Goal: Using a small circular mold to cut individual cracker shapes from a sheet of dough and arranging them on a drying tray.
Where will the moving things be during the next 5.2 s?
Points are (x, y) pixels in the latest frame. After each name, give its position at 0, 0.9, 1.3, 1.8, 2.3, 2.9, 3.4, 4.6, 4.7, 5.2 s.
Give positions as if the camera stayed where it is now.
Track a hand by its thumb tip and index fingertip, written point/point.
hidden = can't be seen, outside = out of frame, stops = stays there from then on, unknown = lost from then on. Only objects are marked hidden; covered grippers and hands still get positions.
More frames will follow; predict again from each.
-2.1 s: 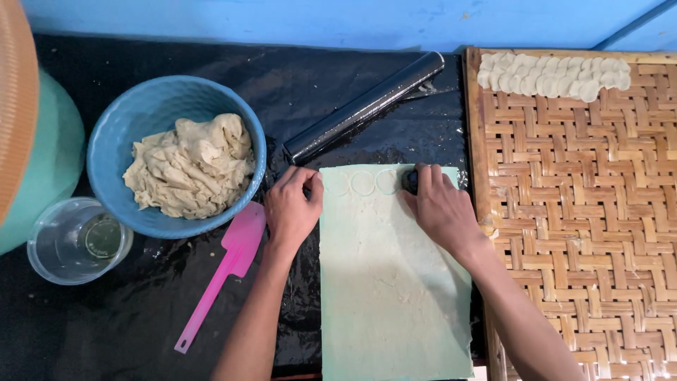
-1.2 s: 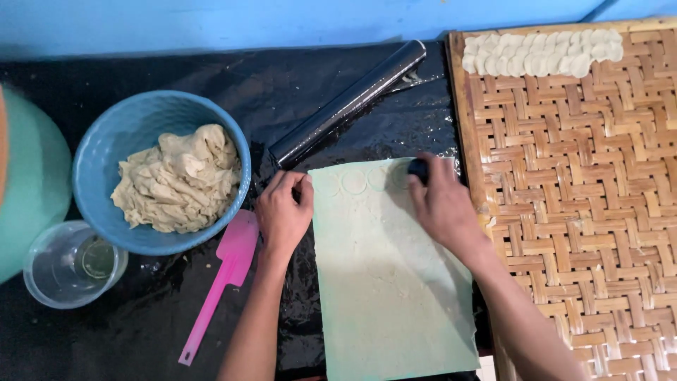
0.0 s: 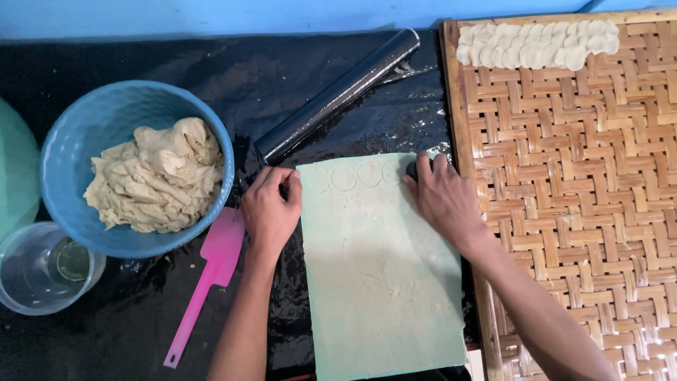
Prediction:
small black circular mold: (415, 170) (443, 171) (317, 210) (312, 212) (316, 205) (341, 201) (340, 204) (365, 201) (367, 197) (374, 199)
left hand: (296, 175)/(291, 180) (292, 172)/(290, 176) (289, 171)/(292, 165) (292, 172)/(291, 171) (291, 172)/(289, 173) stops
right hand: (405, 177)/(428, 158) (433, 175)/(451, 158) (311, 226)/(324, 196) (305, 225)/(318, 200) (307, 216)/(327, 198) (330, 212)/(351, 189) (331, 215)/(346, 196) (355, 211)/(373, 191) (356, 206)/(377, 186) (364, 205)/(383, 184)

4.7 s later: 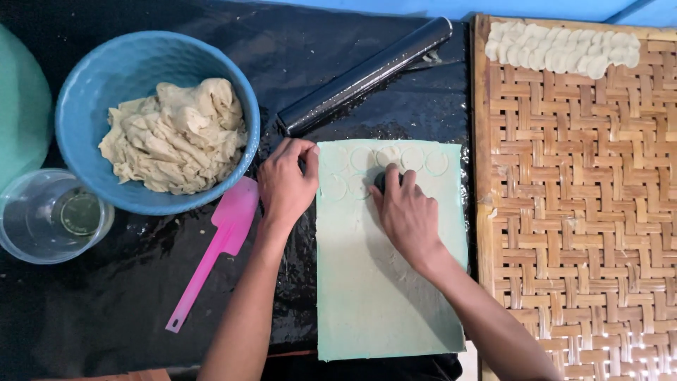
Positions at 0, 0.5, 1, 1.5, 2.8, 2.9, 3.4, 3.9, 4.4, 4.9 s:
small black circular mold: (383, 182) (391, 184) (413, 189) (407, 186) (435, 189) (435, 187) (458, 180) (452, 155) (350, 198) (323, 198)
dough sheet on green mat: (391, 248) (391, 249) (390, 250) (389, 249) (392, 253) (391, 251) (395, 254) (393, 234) (393, 228) (389, 226)
left hand: (315, 148)/(310, 152) (313, 148)/(308, 152) (312, 150)/(308, 154) (314, 150)/(310, 154) (316, 147)/(312, 150) (316, 148)/(313, 152) (316, 147)/(311, 150) (310, 134)/(307, 136) stops
right hand: (372, 189)/(394, 171) (381, 188)/(401, 170) (400, 197)/(423, 175) (395, 192)/(421, 177) (422, 194)/(448, 187) (422, 190)/(450, 188) (446, 178)/(464, 171) (459, 142)/(453, 138) (341, 207)/(366, 183) (314, 204)/(342, 188)

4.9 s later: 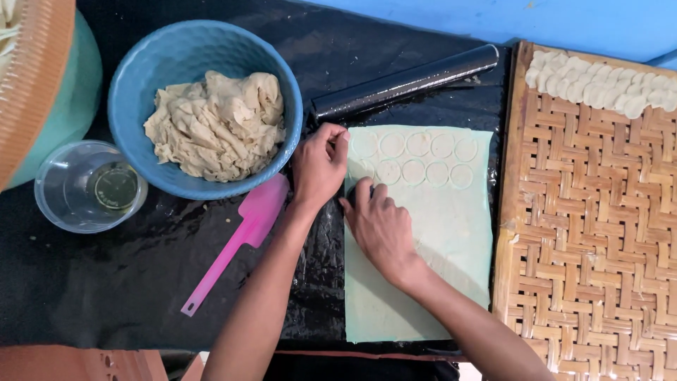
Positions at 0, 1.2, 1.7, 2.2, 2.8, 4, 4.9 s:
small black circular mold: (354, 197) (389, 201) (384, 200) (384, 199) (418, 203) (443, 195) (431, 194)
right hand: (345, 202)/(373, 189) (378, 211)/(397, 188) (373, 212)/(392, 191) (372, 209)/(392, 188) (408, 213)/(428, 190) (429, 201)/(451, 184) (417, 202)/(439, 190)

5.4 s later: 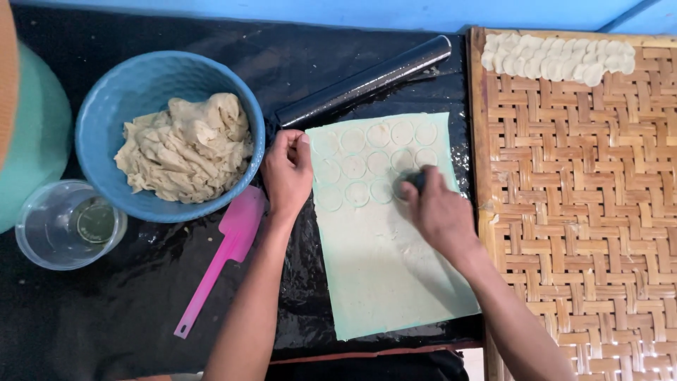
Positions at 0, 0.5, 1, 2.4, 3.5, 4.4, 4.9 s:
small black circular mold: (415, 183) (430, 184) (427, 181) (333, 207) (341, 200) (355, 204) (356, 203)
dough sheet on green mat: (391, 223) (391, 225) (392, 225) (391, 206) stops
left hand: (305, 136)/(303, 141) (307, 138)/(305, 142) (306, 136)/(304, 141) (310, 126)/(311, 116) stops
right hand: (402, 188)/(422, 177) (414, 187)/(440, 177) (415, 184)/(443, 179) (322, 220)/(344, 197) (328, 212)/(350, 197) (344, 218)/(359, 196) (345, 213)/(368, 194)

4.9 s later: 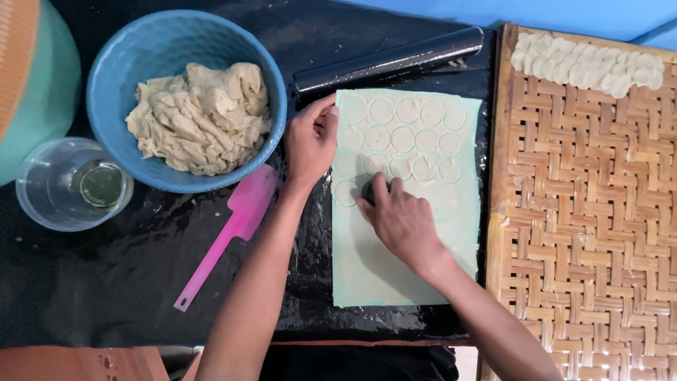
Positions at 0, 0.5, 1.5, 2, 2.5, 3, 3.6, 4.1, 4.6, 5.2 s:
small black circular mold: (371, 192) (403, 193) (397, 190) (431, 192) (418, 183) (417, 186) (452, 191) (442, 185) (443, 184) (417, 184)
left hand: (333, 109)/(335, 97) (335, 110)/(336, 96) (332, 114)/(337, 94) (326, 114)/(320, 83) (327, 114)/(323, 90) stops
right hand: (360, 200)/(385, 183) (394, 206)/(414, 182) (387, 199)/(411, 180) (421, 197)/(446, 178) (404, 186)/(431, 186) (404, 193)/(428, 182) (440, 193)/(466, 181) (433, 183)/(461, 186) (433, 191)/(456, 181) (404, 193)/(428, 174)

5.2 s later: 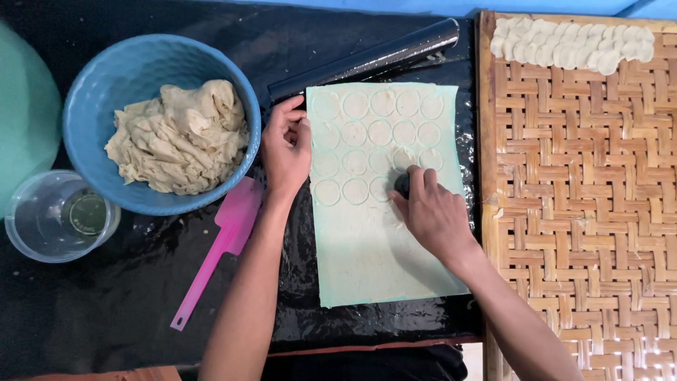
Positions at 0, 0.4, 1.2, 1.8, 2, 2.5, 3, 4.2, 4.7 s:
small black circular mold: (403, 185) (403, 185) (413, 282) (326, 192) (326, 189) (327, 194) (361, 194) (392, 182) (382, 182)
dough sheet on green mat: (387, 194) (387, 195) (385, 166) (379, 160) (379, 160) (381, 163) stops
right hand: (391, 195)/(413, 174) (393, 192)/(417, 181) (403, 293)/(417, 271) (314, 207)/(334, 180) (314, 200)/(340, 185) (314, 205)/(333, 188) (352, 206)/(370, 181) (379, 189)/(403, 167) (370, 187)/(399, 183)

